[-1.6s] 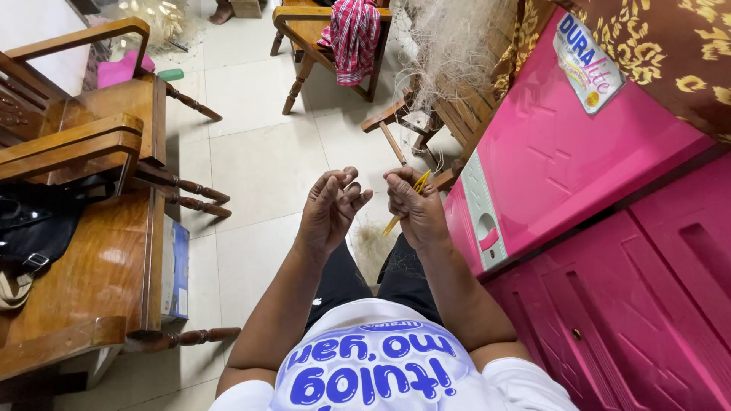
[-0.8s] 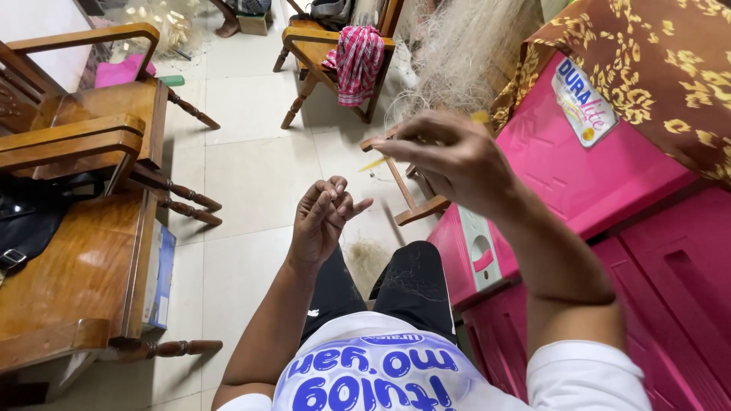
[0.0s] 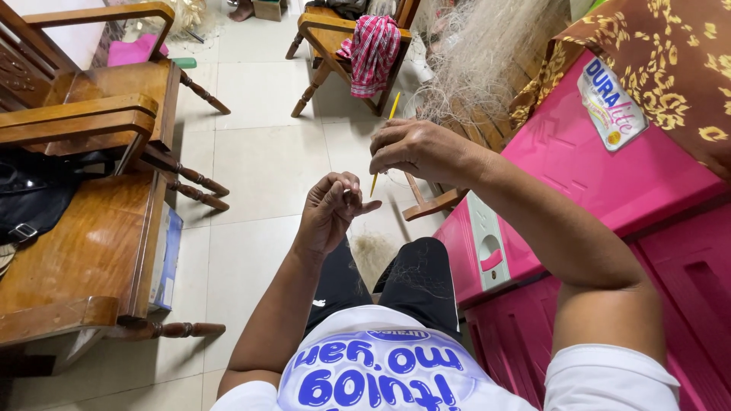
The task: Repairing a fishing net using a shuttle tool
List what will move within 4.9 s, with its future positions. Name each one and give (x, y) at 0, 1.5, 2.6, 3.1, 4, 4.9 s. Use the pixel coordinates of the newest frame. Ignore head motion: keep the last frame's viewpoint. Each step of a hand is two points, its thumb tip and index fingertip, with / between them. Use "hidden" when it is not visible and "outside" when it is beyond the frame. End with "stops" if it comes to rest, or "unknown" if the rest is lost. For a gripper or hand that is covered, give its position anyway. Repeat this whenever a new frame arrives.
yellow netting shuttle: (385, 144) (434, 25) (449, 23) (452, 14) (465, 42) (415, 177)
left hand: (340, 184)/(350, 187) (347, 184)/(334, 191) (359, 176)/(333, 188) (359, 175)/(334, 188) (368, 173)/(344, 186) (379, 171)/(350, 189)
right hand: (375, 170)/(374, 173) outside outside outside (454, 27)/(467, 18) (404, 176)/(405, 171)

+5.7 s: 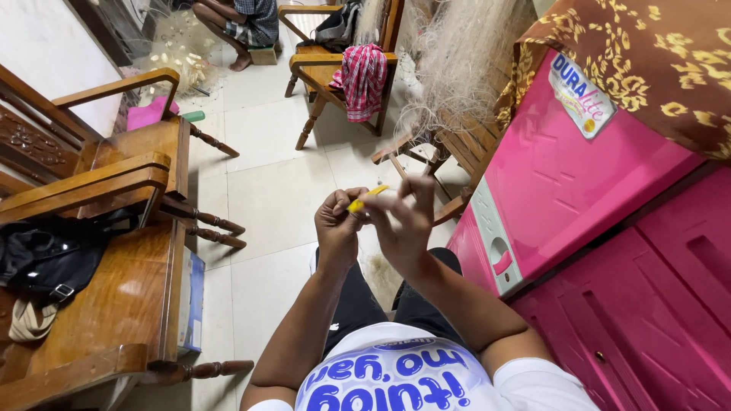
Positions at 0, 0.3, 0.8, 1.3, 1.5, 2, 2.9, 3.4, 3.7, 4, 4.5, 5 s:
yellow netting shuttle: (365, 199) (421, 287) (396, 298) (425, 290) (433, 287) (394, 294) (390, 214) (370, 208) (432, 192) (501, 202) (413, 191) (400, 196)
left hand: (365, 197)/(340, 214) (356, 200)/(334, 213) (363, 205)/(338, 221) (360, 209)/(339, 219) (362, 208)/(339, 217) (378, 224)/(350, 220) (355, 211)/(339, 220) (362, 211)/(348, 224) (359, 210)/(341, 227) (360, 202)/(343, 223) (354, 191)/(337, 215) (358, 196)/(347, 218)
right hand: (368, 204)/(364, 196) (418, 290)/(416, 286) (381, 286)/(370, 266) (402, 271)/(391, 266) (407, 265)/(397, 262) (377, 283)/(368, 272) (382, 210)/(377, 207) (367, 208)/(367, 204) (446, 199)/(451, 196) (526, 203)/(545, 204) (391, 196)/(389, 196) (378, 196)/(376, 193)

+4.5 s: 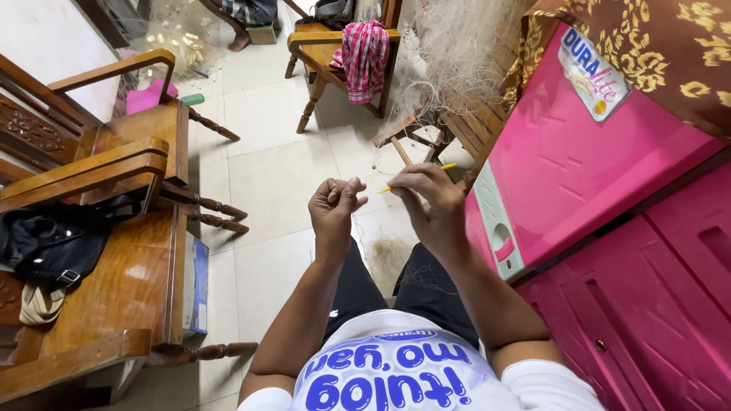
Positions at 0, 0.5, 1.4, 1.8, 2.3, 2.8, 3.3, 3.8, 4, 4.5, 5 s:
yellow netting shuttle: (417, 178) (403, 183) (444, 225) (411, 254) (408, 202) (392, 183) (417, 168) (440, 162) (457, 146) (426, 135) (401, 134)
left hand: (355, 178)/(337, 203) (359, 183)/(348, 206) (349, 181)/(338, 202) (373, 187)/(351, 196) (357, 182)/(329, 196) (345, 172)/(344, 175) (361, 156)/(365, 136) (366, 135)/(409, 121) (369, 130)/(406, 112) (347, 131)/(393, 121) (323, 128)/(372, 117)
right hand: (393, 184)/(391, 184) (380, 183)/(378, 180) (438, 235)/(442, 231) (390, 251)/(382, 245) (396, 196)/(388, 197) (390, 182)/(387, 181) (414, 168)/(411, 168) (432, 160)/(426, 162) (445, 143)/(436, 145) (428, 143)/(424, 127) (403, 141)/(398, 127)

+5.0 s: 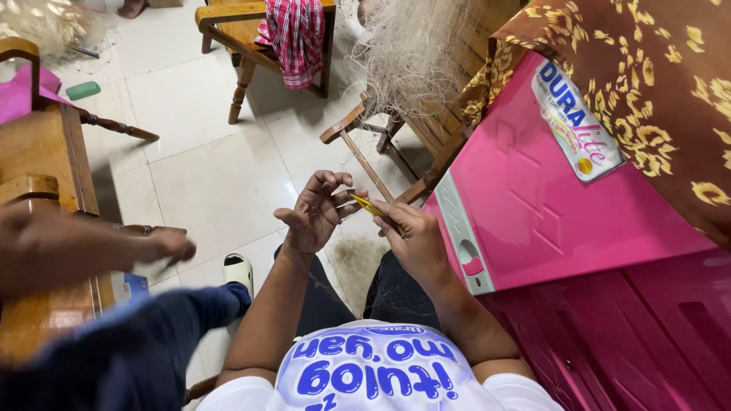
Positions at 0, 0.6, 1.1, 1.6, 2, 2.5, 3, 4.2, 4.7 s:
yellow netting shuttle: (372, 209) (347, 192) (349, 133) (211, 157) (370, 239) (363, 248) (335, 194) (349, 173) (398, 183)
left hand: (274, 218)/(333, 180) (282, 222)/(337, 181) (282, 231)/(333, 179) (309, 236)/(341, 185) (300, 235)/(310, 201) (308, 238)/(315, 204) (312, 232)/(318, 199) (282, 220)/(314, 181) (278, 221)/(316, 191)
right hand: (376, 216)/(368, 201) (351, 198)/(346, 175) (344, 131)/(343, 134) (229, 178)/(218, 158) (353, 212)/(348, 197) (346, 223)/(343, 212) (336, 203)/(333, 188) (339, 185)/(344, 181) (382, 198)/(381, 203)

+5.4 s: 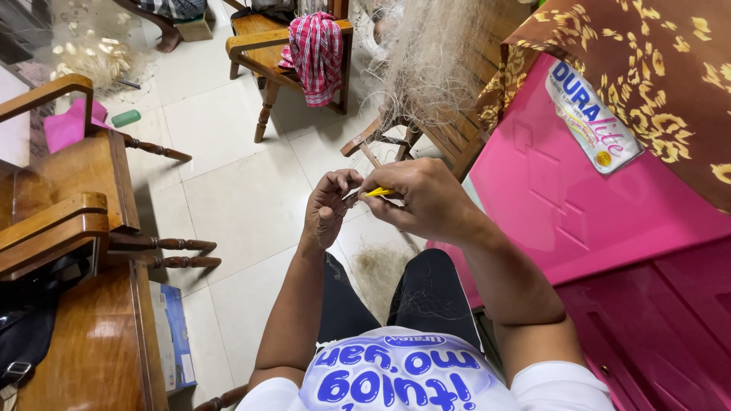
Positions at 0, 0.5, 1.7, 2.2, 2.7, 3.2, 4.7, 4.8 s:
yellow netting shuttle: (383, 193) (411, 181) (436, 164) (397, 190) (400, 197) (396, 196) (407, 228) (446, 225)
left hand: (320, 216)/(344, 187) (308, 209)/(338, 187) (317, 200)/(358, 201) (370, 200)/(363, 211) (360, 195)/(371, 202) (341, 180)/(355, 201) (358, 189)/(367, 215) (354, 189)/(365, 213)
right hand: (367, 196)/(366, 199) (390, 183)/(384, 189) (406, 169)/(404, 170) (366, 192)/(359, 195) (365, 199)/(356, 197) (389, 187)/(383, 180) (412, 235)/(410, 230) (454, 225)/(449, 215)

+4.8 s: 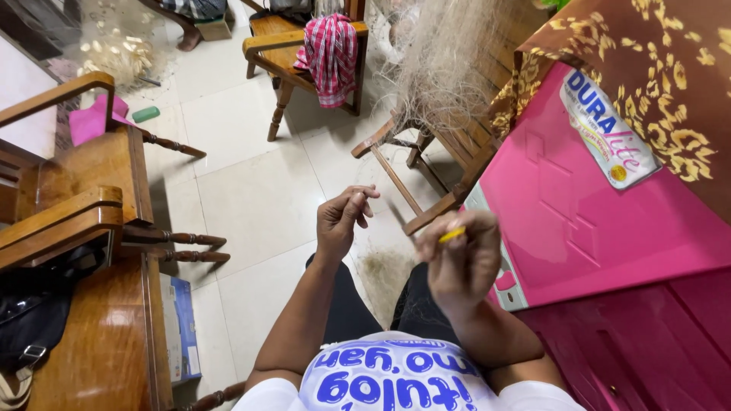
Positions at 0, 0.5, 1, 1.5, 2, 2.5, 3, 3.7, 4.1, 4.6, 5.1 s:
yellow netting shuttle: (452, 235) (406, 239) (411, 257) (385, 260) (387, 227) (385, 224) (385, 226) (387, 228) (372, 224) (354, 224) (386, 193)
left hand: (361, 194)/(371, 217) (352, 194)/(373, 204) (370, 211)/(377, 223) (362, 224)/(368, 227) (347, 209)/(359, 224) (344, 207)/(363, 228) (345, 205)/(364, 227) (346, 205)/(364, 228) (345, 204)/(366, 231) (342, 206)/(366, 221) (356, 207)/(360, 205)
right hand: (460, 236)/(456, 225) (395, 246)/(387, 243) (380, 247)/(372, 249) (375, 263)/(357, 259) (383, 224)/(383, 218) (376, 218)/(378, 217) (381, 223)/(384, 221) (379, 223)/(383, 221) (371, 223)/(373, 221) (359, 223)/(356, 219) (392, 192)/(392, 187)

